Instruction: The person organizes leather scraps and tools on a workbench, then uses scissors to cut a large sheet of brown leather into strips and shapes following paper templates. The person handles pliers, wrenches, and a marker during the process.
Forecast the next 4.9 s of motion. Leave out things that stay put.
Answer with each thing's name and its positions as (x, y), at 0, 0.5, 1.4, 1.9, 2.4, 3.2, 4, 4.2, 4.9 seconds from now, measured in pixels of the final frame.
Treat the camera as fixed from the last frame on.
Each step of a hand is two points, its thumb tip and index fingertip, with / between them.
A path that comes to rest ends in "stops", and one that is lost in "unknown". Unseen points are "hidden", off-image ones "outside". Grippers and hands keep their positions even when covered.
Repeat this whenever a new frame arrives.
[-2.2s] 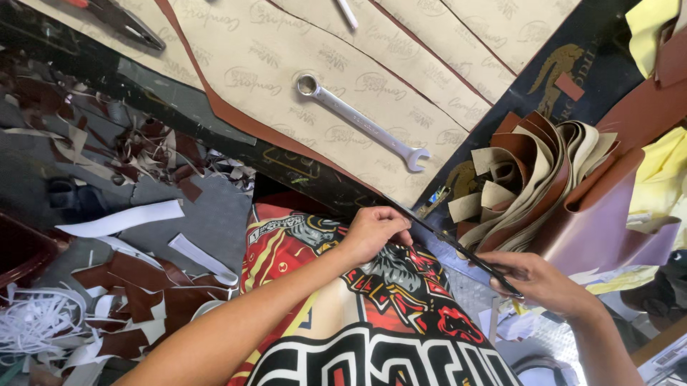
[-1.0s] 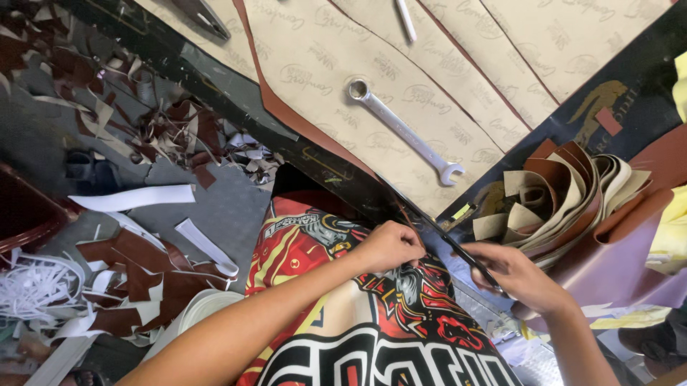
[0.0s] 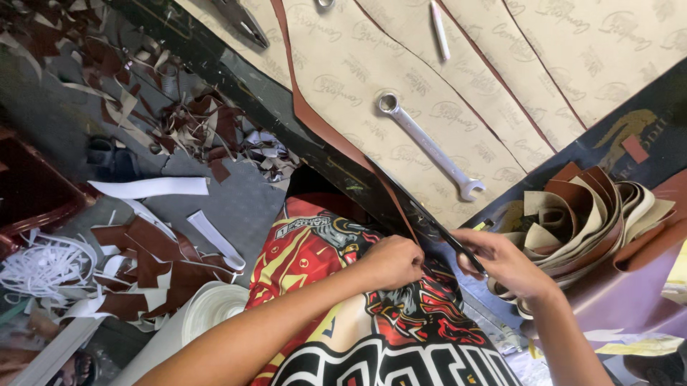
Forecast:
large black scissors: (442, 232) (429, 225) (412, 217) (398, 201) (377, 189) (353, 168) (344, 161) (341, 153) (350, 134)
long thin brown leather strip: (311, 118) (313, 129) (311, 131) (317, 129) (319, 123) (323, 109) (318, 101) (318, 104) (322, 94)
left hand: (417, 273)/(415, 270) (401, 236)/(395, 223) (356, 179)/(357, 187) (346, 190)/(346, 196) (331, 193)/(329, 201) (302, 186)/(295, 187) (289, 177)/(283, 178) (286, 177)/(282, 178) (266, 190)/(267, 189)
right hand: (456, 259)/(442, 239) (452, 263)/(439, 245) (429, 244)/(417, 227) (417, 234)/(407, 217) (394, 227)/(386, 209) (357, 215)/(354, 200) (345, 207)/(344, 192) (339, 199)/(336, 184) (355, 181)/(346, 172)

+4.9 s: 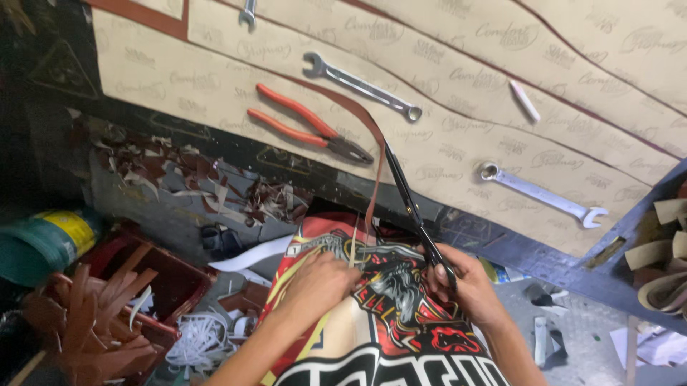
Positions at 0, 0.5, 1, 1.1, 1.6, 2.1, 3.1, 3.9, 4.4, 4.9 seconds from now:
large black scissors: (415, 216) (420, 196) (414, 189) (410, 188) (407, 175) (400, 147) (373, 112) (346, 90) (333, 80) (310, 71)
long thin brown leather strip: (378, 180) (358, 180) (288, 158) (326, 159) (335, 134) (327, 138) (307, 127) (292, 118) stops
left hand: (350, 286)/(350, 283) (309, 291)/(311, 288) (241, 221)/(251, 190) (308, 189)/(304, 159) (342, 157)/(338, 159) (333, 162)/(332, 165) (323, 163)/(322, 164) (317, 172)/(318, 174) (322, 180)/(320, 182) (329, 190)/(324, 194)
right hand: (433, 266)/(419, 251) (447, 249)/(429, 233) (441, 227)/(426, 215) (442, 231)/(427, 218) (439, 210)/(426, 200) (438, 177)/(421, 169) (414, 133)/(396, 126) (389, 110)/(374, 104) (375, 104)/(363, 95) (355, 97)/(348, 90)

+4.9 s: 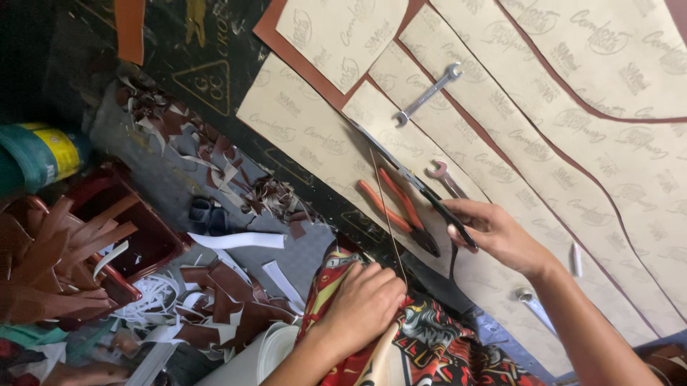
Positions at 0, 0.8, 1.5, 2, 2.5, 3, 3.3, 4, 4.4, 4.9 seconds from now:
large black scissors: (416, 183) (411, 180) (417, 186) (444, 203) (411, 206) (347, 194) (312, 177) (293, 152) (295, 145) (295, 142)
long thin brown leather strip: (389, 223) (377, 220) (299, 242) hidden hidden hidden hidden hidden hidden hidden
left hand: (402, 298)/(395, 298) (400, 307)/(395, 305) (264, 265)/(259, 269) (214, 181)/(216, 164) (310, 10)/outside (325, 17)/outside (327, 37)/(354, 1) (321, 34)/outside (319, 32)/outside (317, 29)/outside
right hand: (451, 230)/(439, 211) (442, 224)/(429, 204) (461, 230)/(443, 206) (458, 257)/(447, 233) (403, 260)/(395, 239) (324, 246)/(322, 227) (293, 223)/(287, 206) (270, 188)/(268, 170) (266, 182)/(271, 165) (263, 176)/(271, 161)

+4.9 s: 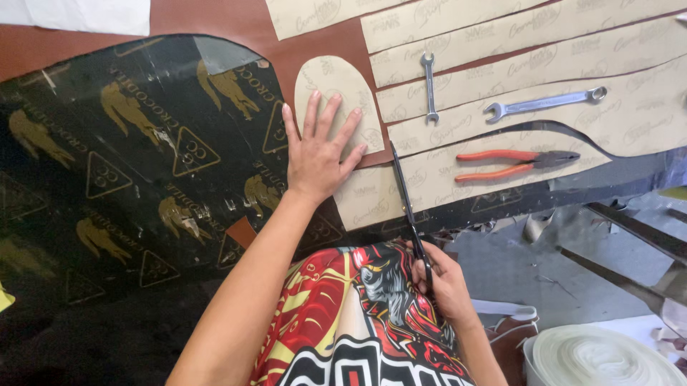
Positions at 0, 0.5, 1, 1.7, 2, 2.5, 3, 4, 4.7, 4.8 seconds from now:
large black scissors: (411, 219) (408, 213) (402, 203) (394, 189) (393, 191) (392, 182) (385, 170) (377, 141) (385, 155) (391, 175)
right hand: (416, 262)/(409, 245) (412, 251)/(405, 232) (404, 240)/(398, 223) (398, 229)/(392, 214) (399, 234)/(391, 218) (397, 227)/(391, 210) (389, 209)/(382, 193) (378, 177)/(372, 162) (388, 201)/(381, 185) (399, 226)/(389, 209)

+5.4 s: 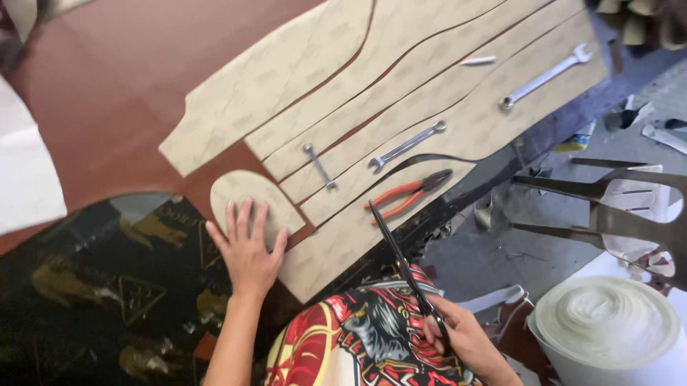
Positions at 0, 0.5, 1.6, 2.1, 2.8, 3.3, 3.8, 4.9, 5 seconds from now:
large black scissors: (406, 269) (515, 185) (675, 28) (598, 49) outside outside outside stops
left hand: (285, 233)/(263, 206) (431, 167)/(435, 150) (611, 42)/(613, 15) (557, 48)/(555, 29) (567, 63)/(530, 53) (574, 82)/(533, 52) (575, 85)/(540, 46) (581, 80)/(534, 50) (582, 79)/(535, 48)
right hand: (429, 321)/(415, 300) (532, 220)/(503, 212) outside/(670, 63) (642, 61)/(611, 65) outside outside outside outside outside

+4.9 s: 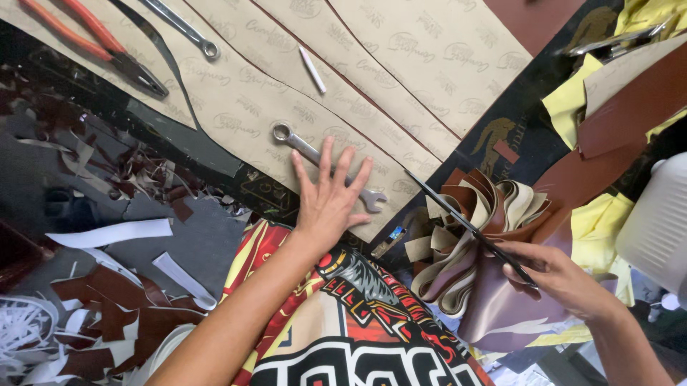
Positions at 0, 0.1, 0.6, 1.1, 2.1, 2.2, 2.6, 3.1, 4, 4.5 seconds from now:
large black scissors: (477, 233) (475, 231) (469, 229) (465, 225) (459, 219) (457, 217) (452, 207) (439, 191) (414, 169) (398, 154)
left hand: (368, 220)/(369, 159) (369, 220)/(371, 159) (367, 220)/(369, 159) (366, 221)/(369, 159) (360, 215)/(361, 155) (361, 217)/(361, 155) (361, 214)/(354, 155) (359, 210)/(345, 162) (356, 207)/(342, 162) (354, 205)/(338, 159)
right hand: (505, 266)/(486, 252) (497, 262)/(486, 253) (496, 264)/(478, 234) (491, 264)/(483, 248) (486, 258)/(473, 241) (485, 253)/(472, 237) (480, 247)/(469, 228) (469, 228)/(458, 209) (439, 198)/(430, 185) (424, 182)/(413, 166)

